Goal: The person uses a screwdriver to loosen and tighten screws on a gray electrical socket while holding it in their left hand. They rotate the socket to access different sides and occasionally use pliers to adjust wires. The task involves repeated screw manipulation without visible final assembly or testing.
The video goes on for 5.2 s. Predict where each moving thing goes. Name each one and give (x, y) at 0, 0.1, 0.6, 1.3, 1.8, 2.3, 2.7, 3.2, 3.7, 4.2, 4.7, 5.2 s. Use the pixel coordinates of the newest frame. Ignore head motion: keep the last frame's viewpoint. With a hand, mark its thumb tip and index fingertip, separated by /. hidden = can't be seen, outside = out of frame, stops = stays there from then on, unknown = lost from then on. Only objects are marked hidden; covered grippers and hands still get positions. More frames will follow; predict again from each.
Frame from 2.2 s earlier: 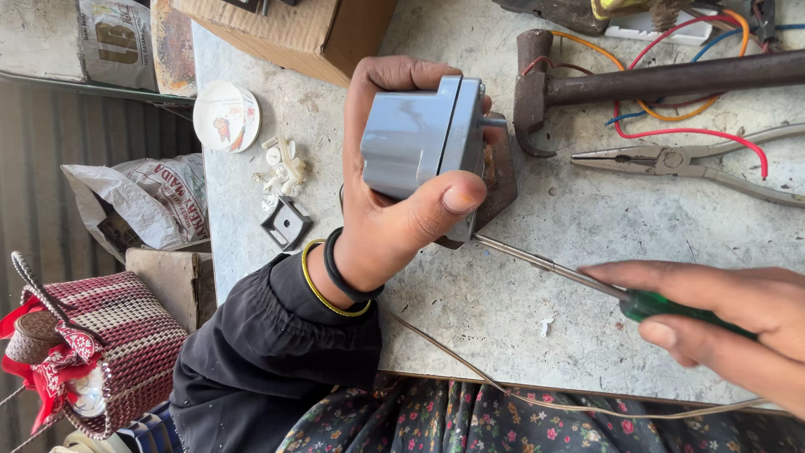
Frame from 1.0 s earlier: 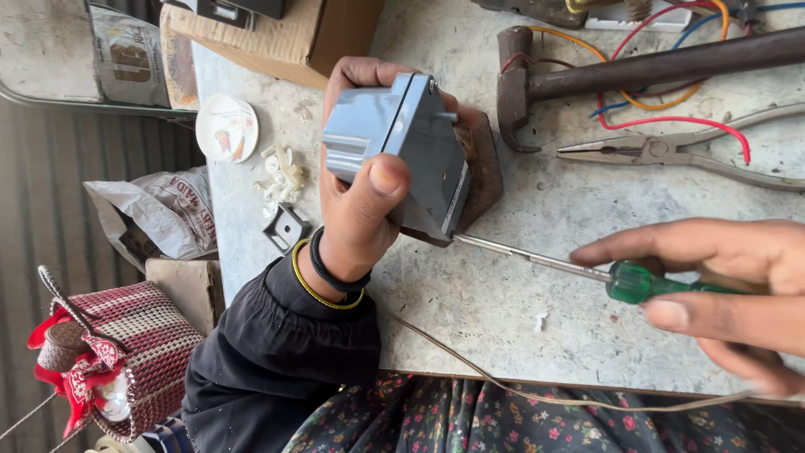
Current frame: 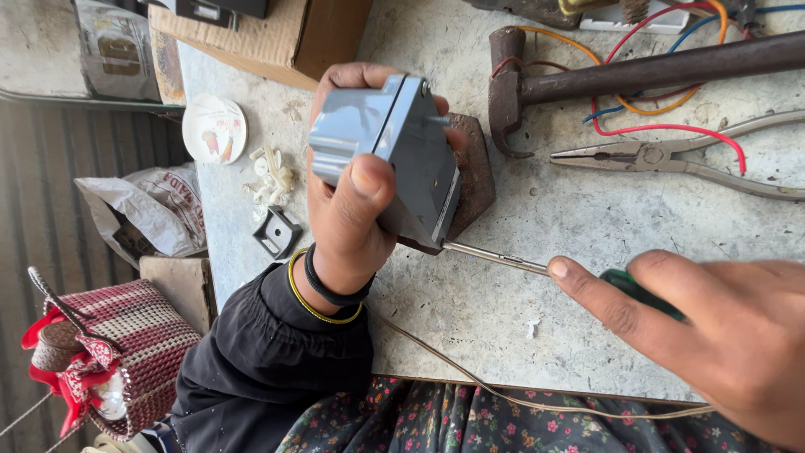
gray electrical socket box: (390, 157) (390, 162) (386, 167) (391, 168) (384, 163) (381, 163) (373, 158) (369, 161) (370, 160) (372, 155) (376, 170) (385, 174)
large green-handled screwdriver: (596, 279) (596, 277) (609, 300) (594, 303) (604, 280) (611, 298) (618, 301) (609, 300) (600, 302) (598, 306) (595, 307) (588, 305)
left hand: (380, 180)/(389, 90) (382, 190)/(390, 94) (368, 220)/(383, 97) (378, 222)/(387, 103) (351, 193)/(373, 100) (328, 195)/(365, 100) (301, 176)/(364, 102) (295, 176)/(361, 103) (298, 174)/(359, 100) (300, 170)/(361, 94) (335, 211)/(372, 101) (356, 231)/(387, 106)
right hand: (647, 327)/(571, 277) (653, 323)/(573, 278) (651, 339)/(597, 276) (614, 341)/(573, 280) (622, 319)/(566, 260) (670, 350)/(612, 282) (676, 356)/(624, 292) (659, 351)/(611, 292) (634, 340)/(610, 292) (640, 309)/(593, 271) (629, 330)/(589, 291) (608, 341)/(563, 286)

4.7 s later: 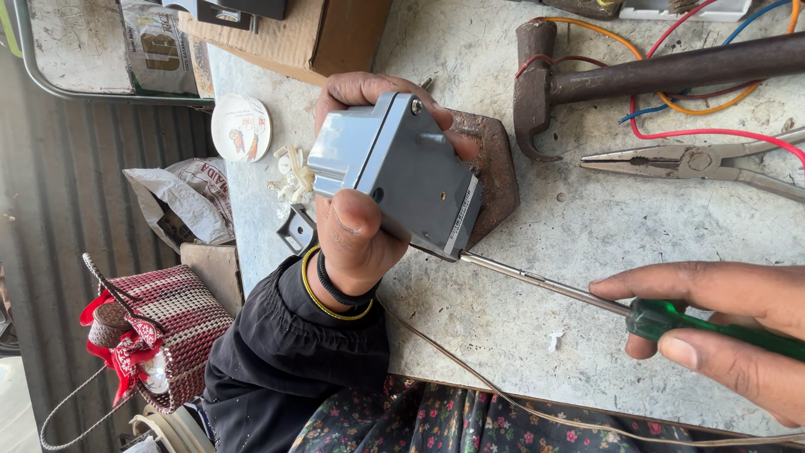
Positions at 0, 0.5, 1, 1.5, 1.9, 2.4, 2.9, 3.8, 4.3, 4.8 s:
large green-handled screwdriver: (628, 312) (621, 312) (626, 297) (639, 276) (661, 304) (648, 313) (641, 309) (693, 244) (688, 263) (681, 272)
left hand: (351, 221)/(393, 100) (371, 244)/(408, 106) (379, 228)/(403, 111) (379, 217)/(405, 111) (377, 239)/(408, 107) (405, 252)/(416, 109) (380, 230)/(402, 105) (394, 212)/(386, 107) (398, 208)/(390, 101) (385, 216)/(394, 95)
right hand: (666, 338)/(622, 295) (641, 351)/(594, 291) (641, 334)/(593, 275) (678, 318)/(596, 259) (715, 355)/(651, 284) (671, 359)/(614, 284) (657, 347)/(609, 284) (738, 292)/(707, 230) (735, 307)/(695, 250) (714, 294)/(680, 255)

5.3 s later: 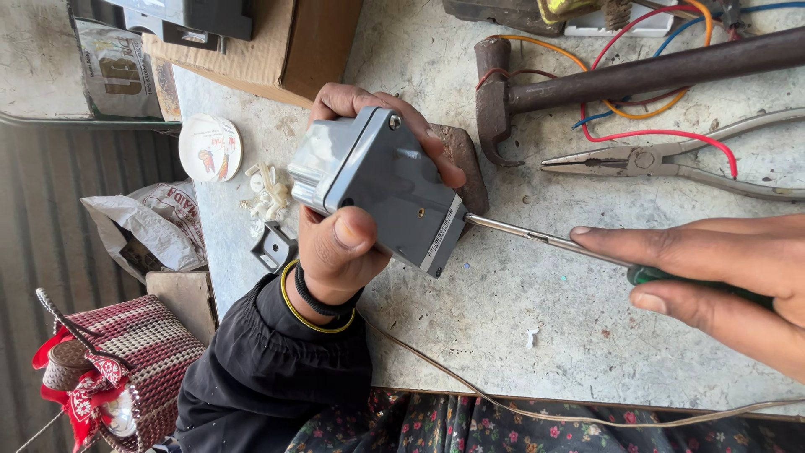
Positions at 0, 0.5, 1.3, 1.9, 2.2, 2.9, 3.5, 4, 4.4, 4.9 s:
gray electrical socket box: (377, 186) (381, 176) (375, 174) (381, 176) (388, 174) (386, 177) (379, 175) (379, 175) (378, 182) (374, 180)
large green-handled screwdriver: (628, 266) (615, 256) (642, 259) (679, 252) (682, 278) (671, 274) (658, 281) (631, 267) (618, 278) (606, 261)
left hand: (357, 227)/(373, 123) (369, 177)/(374, 108) (342, 184)/(375, 107) (351, 188)/(385, 117) (356, 187)/(388, 118) (356, 190)/(388, 120) (350, 192)/(381, 119) (346, 179)/(376, 109) (343, 172)/(378, 117) (340, 170)/(371, 111)
right hand: (645, 298)/(593, 243) (627, 299)/(573, 229) (668, 311)/(622, 236) (714, 308)/(681, 227) (739, 308)/(682, 244) (728, 330)/(678, 247) (736, 356)/(664, 261) (670, 306)/(613, 235) (663, 319)/(603, 256) (686, 319)/(587, 266)

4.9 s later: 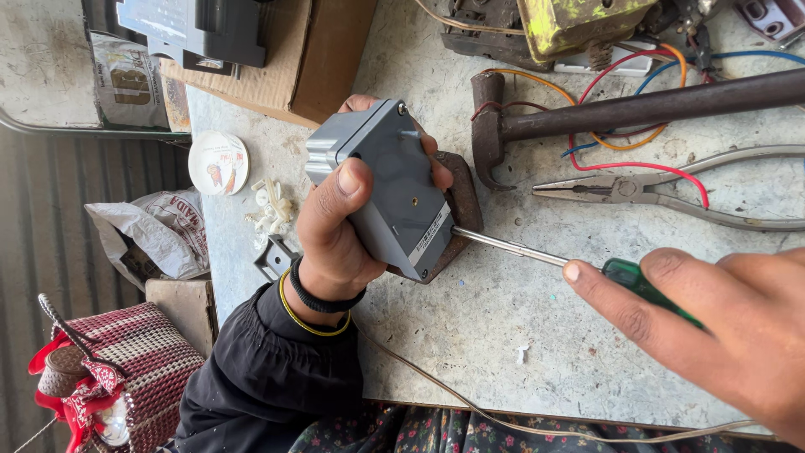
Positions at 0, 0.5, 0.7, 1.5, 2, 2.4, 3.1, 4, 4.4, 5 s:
gray electrical socket box: (384, 185) (381, 185) (379, 190) (399, 206) (370, 232) (367, 210) (359, 219) (296, 131) (293, 138) (376, 163)
large green-handled screwdriver: (602, 273) (600, 273) (611, 263) (687, 319) stops
rusty claw hammer: (596, 116) (596, 116) (596, 116) (640, 119) (679, 94) (789, 122) (584, 155) (666, 110) (630, 135) (512, 236)
left hand: (354, 174)/(383, 120) (354, 181)/(377, 117) (348, 189)/(374, 124) (440, 250)/(369, 165) (396, 263)/(326, 182) (400, 251)/(333, 179) (397, 257)/(324, 184) (210, 177)/(312, 114) (318, 192)/(259, 116) (426, 216)/(342, 144)
right hand: (677, 331)/(584, 277) (633, 298)/(593, 253) (635, 288)/(587, 239) (654, 137)/(612, 88) (710, 129)/(676, 54) (773, 171)/outside (718, 210)/(711, 61) (733, 138)/(693, 10) (705, 173)/(679, 40) (705, 274)/(681, 174)

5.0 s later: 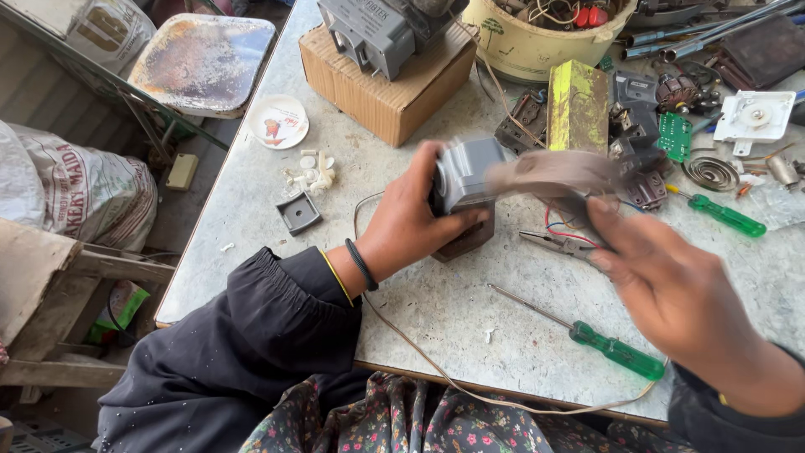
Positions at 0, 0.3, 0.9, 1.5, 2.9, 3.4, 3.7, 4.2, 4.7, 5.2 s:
gray electrical socket box: (470, 174) (474, 172) (467, 178) (470, 179) (469, 180) (469, 141) (438, 153) (435, 157) (445, 175) (433, 159)
rusty claw hammer: (581, 214) (750, 213) (693, 190) (659, 198) (611, 223) (611, 216) stops
metal long-nose pliers: (577, 248) (577, 248) (577, 248) (577, 248) (577, 248) (597, 244) (585, 257) (596, 278) (572, 273) (558, 271)
left hand: (483, 218)/(453, 155) (485, 215)/(456, 152) (481, 220)/(450, 153) (467, 220)/(462, 143) (473, 256)/(477, 128) (469, 218)/(448, 80) (388, 126)/(431, 96) (441, 180)/(422, 100) (467, 217)/(423, 100) (439, 176)/(423, 97)
right hand: (618, 282)/(617, 235) (704, 249)/(692, 238) (695, 256)/(709, 193) (661, 245)/(675, 171) (615, 248)/(608, 198) (624, 253)/(638, 238) (616, 278)/(614, 246) (604, 290)/(610, 265) (591, 288)/(598, 267) (597, 285)/(612, 267)

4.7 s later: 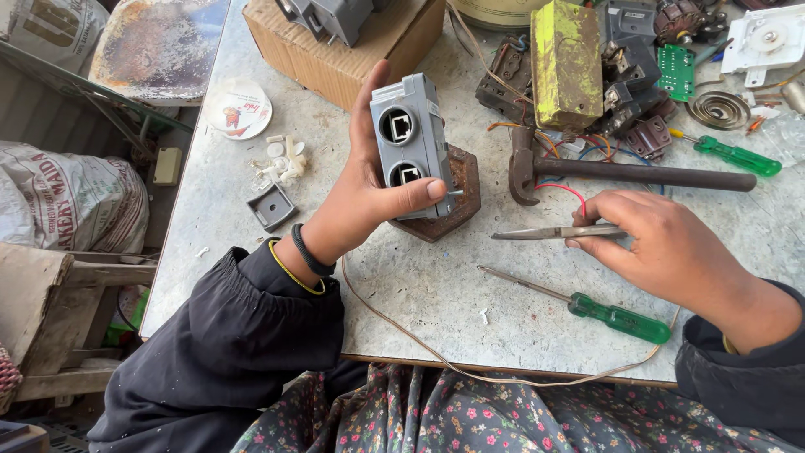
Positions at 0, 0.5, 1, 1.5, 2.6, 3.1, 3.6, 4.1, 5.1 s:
gray electrical socket box: (411, 146) (396, 131) (394, 127) (406, 147) (420, 159) (417, 158) (416, 156) (419, 159) (423, 158)
metal long-nose pliers: (566, 233) (549, 232) stops
green screwdriver with yellow band: (706, 145) (706, 145) (730, 126) (643, 195) (545, 257) (545, 260) (545, 249) (550, 237) (556, 238)
left hand: (438, 190)/(378, 65) (400, 149)/(380, 62) (391, 139)/(388, 70) (412, 172)/(385, 64) (426, 199)/(391, 86) (427, 195)/(388, 85) (434, 192)/(387, 86) (432, 194)/(388, 84) (445, 195)/(394, 86)
right hand: (584, 248)/(590, 224) (588, 245)/(603, 224) (747, 143)/(765, 122) (682, 220)/(663, 197) (579, 275)/(559, 260) (582, 278)/(560, 261) (571, 278)/(564, 247) (575, 262)/(563, 224) (570, 262)/(560, 229)

